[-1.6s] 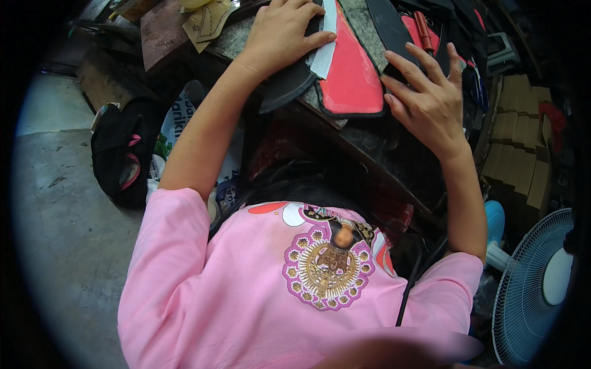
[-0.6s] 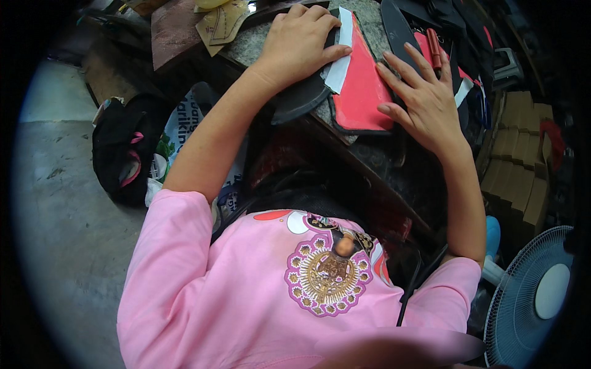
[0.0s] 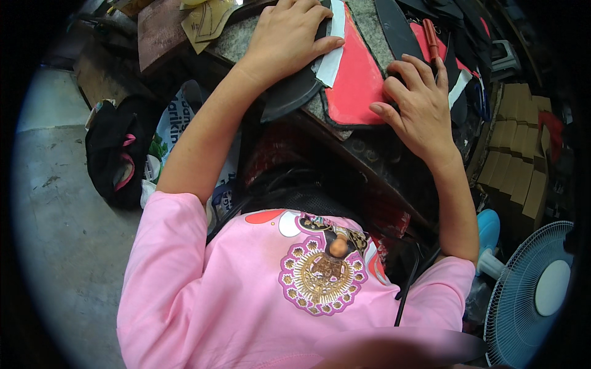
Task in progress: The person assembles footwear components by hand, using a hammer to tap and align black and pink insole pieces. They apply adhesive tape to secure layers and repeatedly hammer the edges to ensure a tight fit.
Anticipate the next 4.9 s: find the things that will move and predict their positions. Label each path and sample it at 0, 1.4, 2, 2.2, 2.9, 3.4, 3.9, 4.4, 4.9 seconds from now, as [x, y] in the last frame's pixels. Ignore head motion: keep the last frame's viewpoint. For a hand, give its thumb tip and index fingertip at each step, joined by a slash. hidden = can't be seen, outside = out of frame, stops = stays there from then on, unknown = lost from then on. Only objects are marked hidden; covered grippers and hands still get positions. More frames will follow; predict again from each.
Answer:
pink and black layered shoe piece with white tape: [346, 72] [349, 77] [354, 78] [356, 78] [349, 72] [366, 57] [369, 43] [364, 34] [369, 33]
left hand: [335, 42]/[324, 16] [341, 45]/[331, 16] [346, 47]/[334, 19] [348, 48]/[336, 19] [344, 48]/[330, 14] [322, 14]/outside [326, 26]/[313, 2] [326, 21]/outside [329, 21]/[316, 4]
right hand: [371, 103]/[390, 87] [367, 38]/[374, 21] [348, 18]/[355, 3] [353, 31]/[359, 10] [381, 85]/[390, 76] [402, 62]/[415, 45] [399, 52]/[412, 35] [384, 42]/[390, 28] [384, 41]/[391, 30]

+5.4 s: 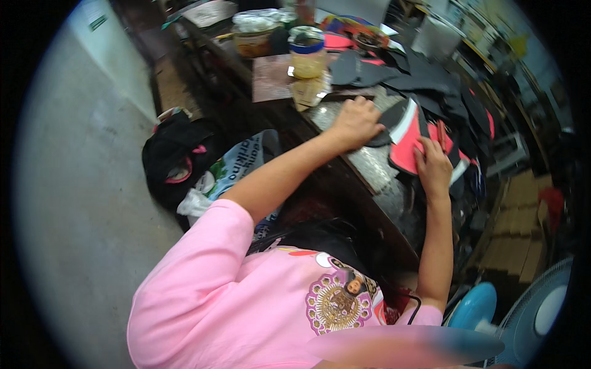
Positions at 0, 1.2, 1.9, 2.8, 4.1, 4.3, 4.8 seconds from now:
pink and black layered shoe piece with white tape: [404, 137] hidden [406, 131] [390, 143] stops
left hand: [381, 130]/[373, 118] [368, 111]/[364, 102] [360, 115]/[361, 104] [341, 125]/[346, 112] stops
right hand: [416, 149]/[420, 140] [412, 137]/[413, 130] [404, 152]/[407, 149] [384, 176]/[397, 167] stops

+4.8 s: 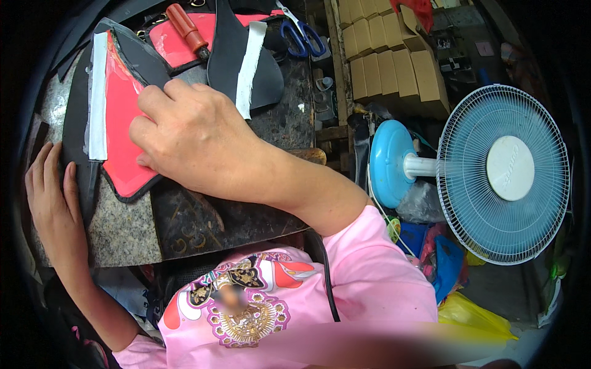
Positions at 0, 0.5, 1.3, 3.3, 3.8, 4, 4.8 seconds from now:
pink and black layered shoe piece with white tape: [116, 113] [116, 111] [120, 101] [126, 115] [92, 142] [104, 120] [106, 149]
left hand: [61, 167]/[51, 142] [65, 155]/[55, 136] [76, 135]/[65, 123] [98, 144]/[84, 128] [78, 133]/[69, 124] [84, 130]/[71, 116] [61, 129]/[55, 112]
right hand: [153, 156]/[155, 137] [148, 150]/[160, 135] [145, 134]/[155, 114] [158, 67]/[168, 38] [135, 208]/[89, 168] [142, 202]/[92, 167] [166, 157]/[126, 158]

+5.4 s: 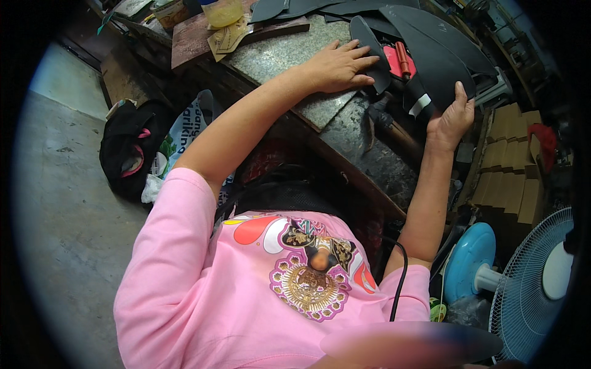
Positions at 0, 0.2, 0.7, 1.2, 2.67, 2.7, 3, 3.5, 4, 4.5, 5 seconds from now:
pink and black layered shoe piece with white tape: [436, 54] [442, 58] [412, 72] [407, 81] [407, 81] [407, 80] [402, 80] [408, 80] [405, 76] [401, 77] [406, 79]
black leaf-shaped shoe piece: [371, 54] [358, 65] [327, 97] [350, 101] [350, 104] [350, 103] [349, 105] [339, 97] [350, 100] [358, 100] [357, 101]
left hand: [373, 81]/[377, 54] [362, 82]/[362, 60] [337, 74]/[348, 58] [349, 76]/[347, 60] [345, 70]/[339, 57] [345, 70]/[339, 56] [344, 69]/[336, 57] [342, 67]/[341, 54] [340, 72]/[341, 56] [343, 72]/[342, 55] [339, 65]/[341, 56]
right hand: [458, 82]/[462, 75] [449, 80]/[456, 71] [428, 92]/[431, 82] [424, 106]/[427, 93] [423, 106]/[428, 97] [423, 106]/[429, 97] [421, 105]/[428, 97] [422, 103]/[429, 97] [424, 104]/[430, 96] [421, 100]/[426, 93] [428, 104]/[433, 95]

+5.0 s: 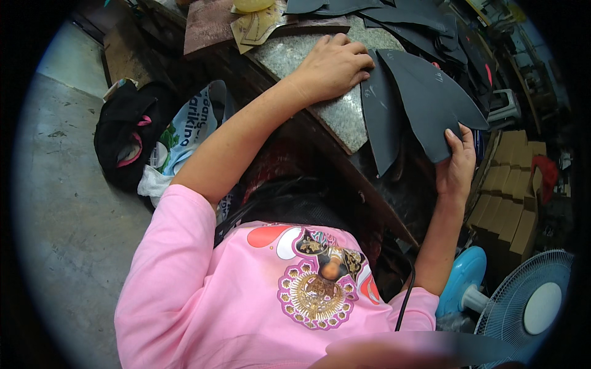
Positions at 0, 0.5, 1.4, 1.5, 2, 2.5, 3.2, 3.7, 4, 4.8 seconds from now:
pink and black layered shoe piece with white tape: [430, 100] [426, 97] [423, 97] [422, 95] [420, 95] [416, 96] [418, 95] [417, 96] [419, 98] [408, 89]
black leaf-shaped shoe piece: [380, 115] [381, 115] [379, 115] [378, 116] [379, 114] [377, 115] [375, 113] [374, 111] [373, 113] [361, 108]
left hand: [366, 75]/[369, 64] [366, 75]/[369, 64] [359, 72]/[367, 60] [357, 72]/[367, 59] [359, 69]/[375, 49] [357, 69]/[376, 56] [333, 93]/[354, 92] [361, 60]/[374, 55] [367, 61]/[381, 55] [359, 66]/[364, 36]
right hand: [448, 129]/[454, 120] [444, 127]/[449, 118] [441, 123]/[445, 116] [443, 121]/[446, 113] [440, 120]/[442, 111] [437, 120]/[439, 113] [435, 119]/[439, 111] [435, 120]/[439, 113] [434, 120]/[438, 113] [426, 108]/[427, 103]

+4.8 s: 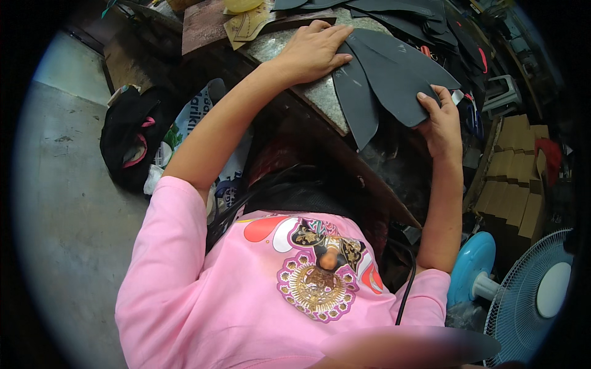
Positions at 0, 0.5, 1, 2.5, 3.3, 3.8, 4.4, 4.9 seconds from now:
pink and black layered shoe piece with white tape: [400, 74] [396, 63] [395, 69] [406, 74] [398, 73] [415, 73] [406, 75] [405, 76]
black leaf-shaped shoe piece: [356, 96] [360, 94] [361, 96] [355, 98] [353, 103] [354, 107] stops
left hand: [350, 55]/[352, 26] [352, 59]/[348, 36] [350, 60]/[347, 38] [351, 73]/[353, 62] [343, 85]/[343, 55] [347, 88]/[349, 63] [344, 77]/[346, 59] [346, 78]/[346, 60]
right hand: [420, 91]/[421, 86] [425, 84]/[426, 79] [421, 89]/[423, 84] [425, 96]/[431, 87] [421, 100]/[426, 93] [451, 97]/[455, 89] [433, 103]/[437, 94] [430, 100]/[434, 92]

